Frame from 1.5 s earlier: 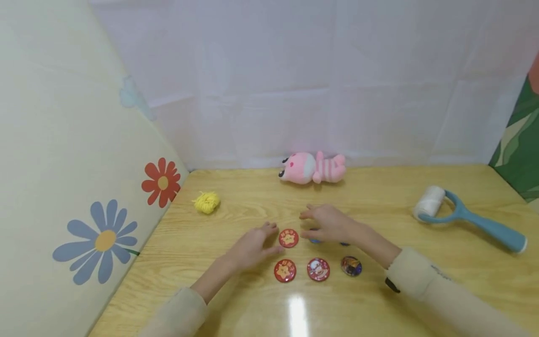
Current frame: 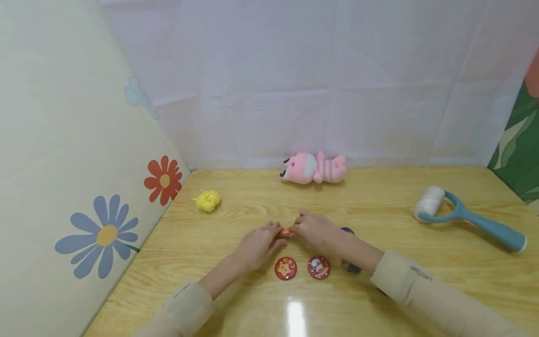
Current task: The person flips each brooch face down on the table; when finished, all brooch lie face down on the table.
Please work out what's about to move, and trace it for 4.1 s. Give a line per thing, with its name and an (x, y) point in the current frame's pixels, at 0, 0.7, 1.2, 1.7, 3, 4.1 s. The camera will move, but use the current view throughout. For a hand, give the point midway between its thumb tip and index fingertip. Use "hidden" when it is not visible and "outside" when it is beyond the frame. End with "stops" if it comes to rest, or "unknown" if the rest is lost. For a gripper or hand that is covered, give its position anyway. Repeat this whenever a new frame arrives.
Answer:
left hand: (268, 232) (268, 232) (270, 233) (271, 231) (296, 235) (295, 232)
right hand: (271, 233) (272, 222) (272, 226) (279, 225) (301, 233) (301, 231)

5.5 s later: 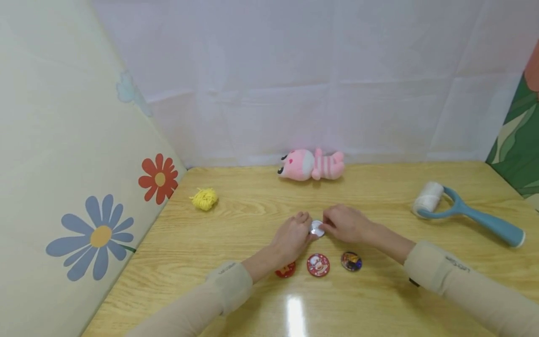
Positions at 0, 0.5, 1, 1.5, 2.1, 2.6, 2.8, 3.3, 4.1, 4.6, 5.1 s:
left hand: (297, 226) (301, 228) (313, 234) (316, 234) (321, 234) (320, 231) (319, 230) (317, 224) (321, 226) (318, 225) (268, 248)
right hand: (305, 227) (309, 224) (323, 232) (325, 232) (322, 231) (324, 231) (323, 231) (322, 221) (324, 220) (324, 220) (290, 239)

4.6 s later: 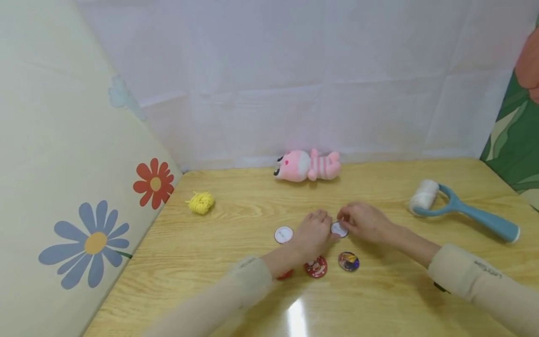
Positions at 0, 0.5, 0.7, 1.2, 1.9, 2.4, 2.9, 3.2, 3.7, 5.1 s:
round red brooch with yellow star: (285, 272) (285, 272) (285, 272) (283, 263) (285, 263) (285, 258) (285, 261) (286, 261) (284, 263) hidden
left hand: (315, 226) (265, 250) (264, 266) (266, 265) (267, 264) (267, 262) (268, 261) (268, 259) (270, 261) (294, 264)
right hand: (321, 221) (287, 240) (275, 255) (270, 262) (274, 263) (272, 257) (271, 251) (271, 254) (276, 251) (298, 266)

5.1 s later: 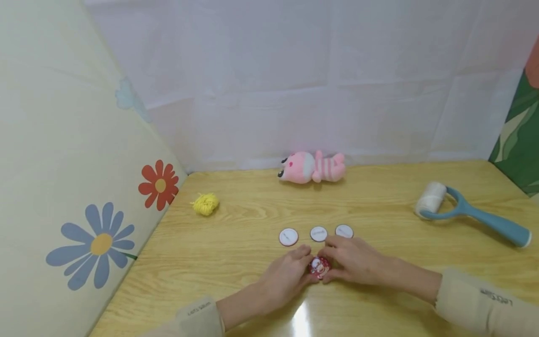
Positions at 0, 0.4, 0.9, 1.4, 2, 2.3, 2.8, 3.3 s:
left hand: (298, 266) (300, 264) (300, 260) (302, 266) (315, 271) (320, 269) (325, 269) (330, 272)
right hand: (302, 268) (302, 263) (305, 256) (305, 256) (326, 260) (335, 270) stops

